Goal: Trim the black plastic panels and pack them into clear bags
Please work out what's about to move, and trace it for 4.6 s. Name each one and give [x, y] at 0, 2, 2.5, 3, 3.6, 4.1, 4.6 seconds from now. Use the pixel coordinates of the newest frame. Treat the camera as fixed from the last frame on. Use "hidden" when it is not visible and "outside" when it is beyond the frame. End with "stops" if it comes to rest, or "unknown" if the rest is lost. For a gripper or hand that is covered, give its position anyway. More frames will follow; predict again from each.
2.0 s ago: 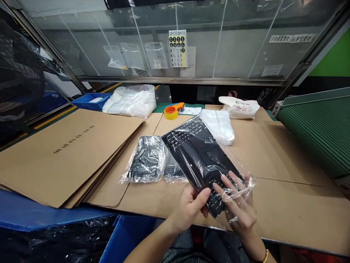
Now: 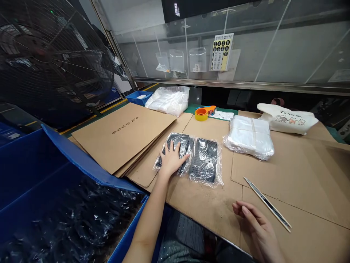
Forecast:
black vented plastic panel: hidden hidden [311, 186] [258, 199] [264, 213] [255, 200] [259, 191]

